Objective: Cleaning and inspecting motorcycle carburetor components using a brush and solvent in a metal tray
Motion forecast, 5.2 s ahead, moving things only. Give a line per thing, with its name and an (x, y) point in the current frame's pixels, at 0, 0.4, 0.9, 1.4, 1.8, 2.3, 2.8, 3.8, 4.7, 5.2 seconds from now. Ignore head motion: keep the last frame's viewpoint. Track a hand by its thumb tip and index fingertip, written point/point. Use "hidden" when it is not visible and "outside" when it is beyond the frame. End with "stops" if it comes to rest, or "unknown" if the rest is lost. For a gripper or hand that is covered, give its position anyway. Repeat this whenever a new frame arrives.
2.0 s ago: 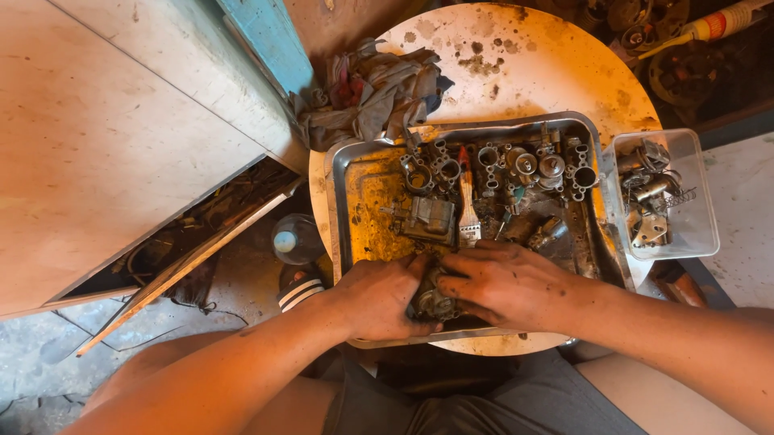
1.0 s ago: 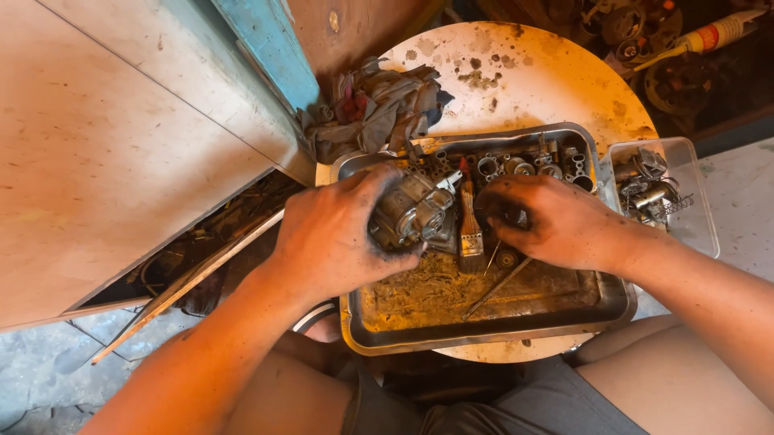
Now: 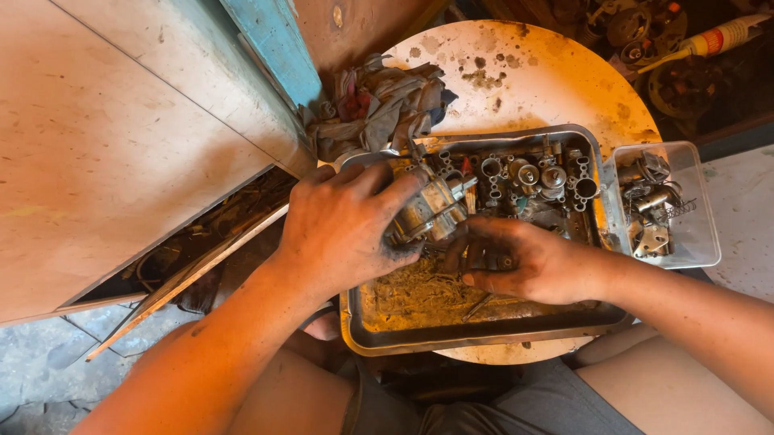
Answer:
grimy carburetor body: (428, 209) (446, 205) (446, 205) (450, 207) (441, 210) (396, 284) (391, 303) (397, 304) (443, 285) (451, 278)
left hand: (420, 260)/(414, 184) (412, 251)/(450, 187) (408, 234)/(451, 190) (411, 208)/(458, 193) (432, 261)/(433, 170) (374, 320)/(387, 263) (358, 331)/(384, 280) (360, 328)/(391, 282) (452, 306)/(420, 262) (452, 302)/(434, 254)
right hand: (467, 280)/(438, 258) (468, 285)/(450, 262) (468, 287)/(450, 267) (470, 293)/(448, 274) (480, 276)/(466, 261) (463, 290)/(448, 273) (459, 285)/(436, 268) (485, 270)/(464, 269) (485, 261)/(473, 250) (483, 255)/(471, 249)

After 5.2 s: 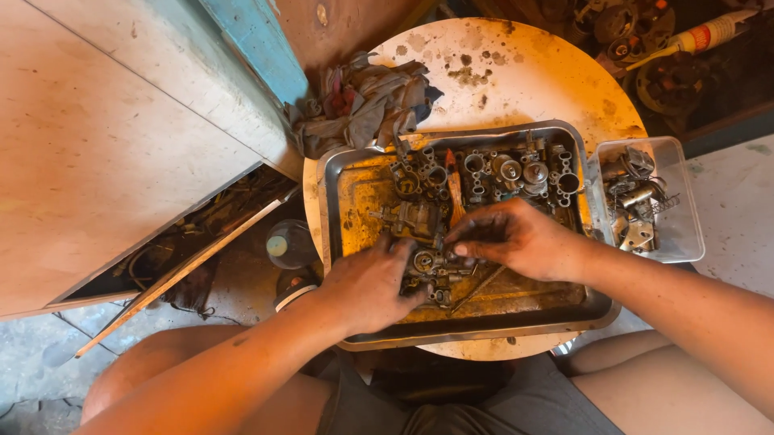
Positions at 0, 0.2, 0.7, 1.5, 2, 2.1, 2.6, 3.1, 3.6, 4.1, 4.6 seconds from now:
long screwdriver with metal-capped handle: (489, 279) (489, 279) (489, 279) (489, 279) (489, 279) (489, 279) (489, 279) (489, 279) (489, 279) (489, 279) (527, 260)
tiny carburetor jet screw: (450, 248) (443, 250) (428, 227) (423, 221) hidden hidden hidden hidden hidden hidden hidden
left hand: (428, 298)/(413, 251) (440, 278)/(434, 249) (419, 233)/(414, 224) (412, 226)/(414, 213) (378, 265)/(391, 242) (374, 266)/(383, 248) (377, 263)/(380, 245) (380, 255)/(380, 235) (382, 244)/(381, 224) (413, 261)/(401, 245) (423, 263)/(444, 206)
right hand: (458, 252)/(447, 245) (449, 253)/(439, 247) (438, 232)/(430, 223) (430, 231)/(429, 216) (435, 252)/(421, 244) (434, 257)/(420, 252) (446, 259)/(417, 260) (434, 269)/(418, 263) (434, 262)/(420, 258) (476, 227)/(489, 211) (555, 244)/(538, 239)

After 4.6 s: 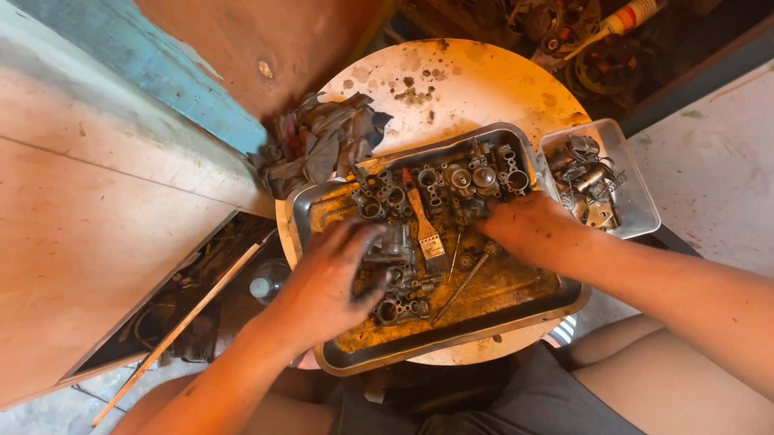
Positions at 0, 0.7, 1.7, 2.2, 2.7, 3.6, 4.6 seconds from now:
long screwdriver with metal-capped handle: (479, 263) (359, 198) (329, 235) (330, 242) (340, 240) (329, 228) (333, 231)
left hand: (377, 285)/(386, 230) (388, 252)/(381, 240) (378, 268)/(372, 247) (376, 271)/(370, 256) (379, 267)/(379, 263) (382, 260)/(369, 247) (378, 268)/(380, 250)
right hand: (512, 241)/(497, 239) (392, 208)/(380, 144) (360, 238)/(330, 195) (361, 252)/(323, 210) (347, 261)/(339, 231) (338, 236)/(322, 213) (349, 256)/(340, 209)

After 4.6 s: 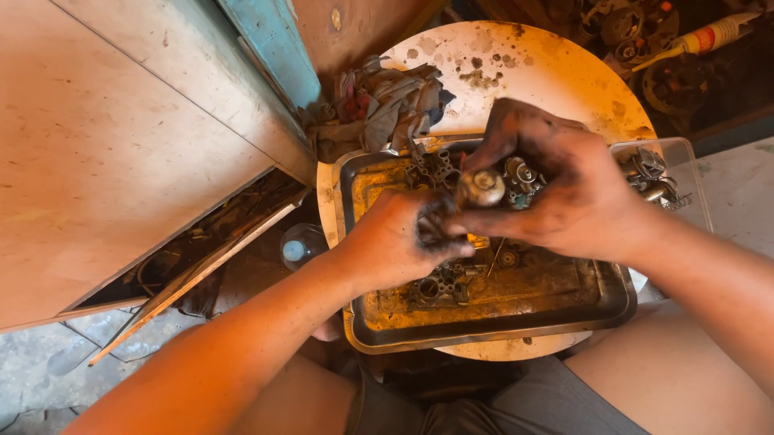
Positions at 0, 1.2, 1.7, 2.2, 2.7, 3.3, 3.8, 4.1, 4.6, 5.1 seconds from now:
long screwdriver with metal-capped handle: (472, 197) (490, 200) (487, 183) (491, 190) (498, 194) (488, 177) (492, 189) (502, 179) (521, 197) (574, 255)
left hand: (460, 248)/(466, 229) (469, 241)/(464, 220) (468, 238)/(462, 221) (472, 241)/(475, 218) (478, 248)/(478, 221) (473, 243)/(474, 213) (467, 248)/(475, 225) (465, 239)/(459, 231) (480, 251)/(484, 226) (458, 260)/(467, 234)
right hand: (463, 228)/(476, 175) (479, 235)/(447, 170) (471, 218)/(464, 165) (450, 201)/(466, 169) (457, 203)/(494, 166) (460, 199)/(507, 160) (477, 223)/(485, 166) (499, 202)/(463, 157) (488, 215)/(472, 166) (578, 269)/(574, 253)

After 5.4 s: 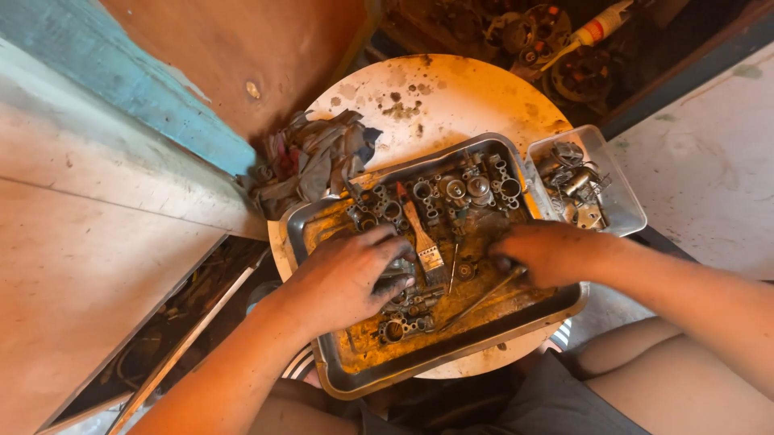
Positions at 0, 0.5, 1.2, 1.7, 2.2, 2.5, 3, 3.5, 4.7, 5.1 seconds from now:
long screwdriver with metal-capped handle: (502, 284) (465, 272) stops
red-handled paintbrush: (421, 234) (421, 234) (418, 240) (423, 241) (431, 247) (477, 176) (450, 195) (466, 206) (462, 194) (472, 185)
small round metal disc: (466, 269) (430, 256) (379, 236) (374, 238) (374, 241) (378, 231) (385, 228) (392, 226) (384, 222) (384, 229)
left hand: (394, 291)/(403, 251) (393, 292)/(400, 260) (365, 246)/(378, 249) (333, 227)/(370, 230) (330, 230)/(368, 229) (337, 221)/(370, 231) (375, 254)/(379, 240) (373, 245)/(366, 233) (365, 228)/(375, 215) (371, 227)/(375, 217)
right hand: (519, 294)/(504, 269) (461, 273)/(451, 260) (405, 227)/(396, 183) (404, 235)/(387, 181) (426, 274)/(420, 256) (457, 179)/(460, 189) (445, 190)/(447, 194) (444, 221)/(445, 214) (448, 203)/(455, 195) (461, 184)/(480, 183)

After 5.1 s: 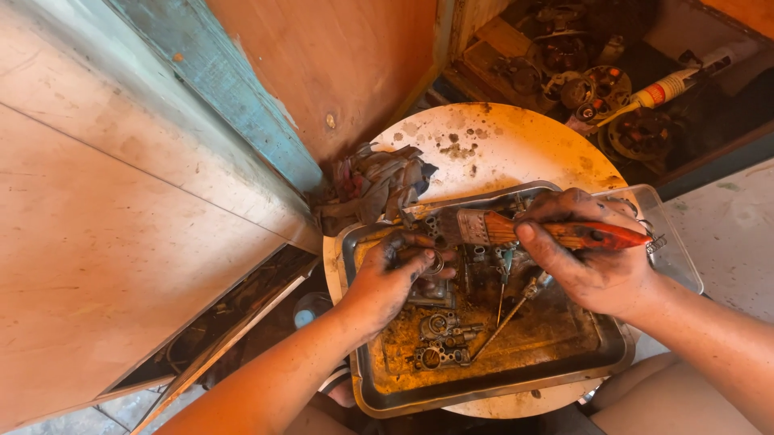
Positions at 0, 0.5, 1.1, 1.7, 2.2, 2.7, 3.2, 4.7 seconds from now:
red-handled paintbrush: (530, 231) (497, 251) (489, 253) (471, 282) (478, 304) (490, 282) (491, 267) (506, 239)
left hand: (430, 256)/(434, 248) (404, 239)/(430, 234) (363, 215)/(421, 219) (338, 230)/(419, 228) (351, 228)/(411, 240) (342, 232)/(398, 231) (349, 232)/(404, 236) (412, 251)/(431, 233)
right hand: (521, 229)/(538, 230) (487, 256)/(488, 245) (487, 262)/(477, 245) (484, 287)/(466, 275) (488, 305)/(470, 303) (500, 285)/(487, 282) (496, 273)/(487, 266) (509, 239)/(503, 231)

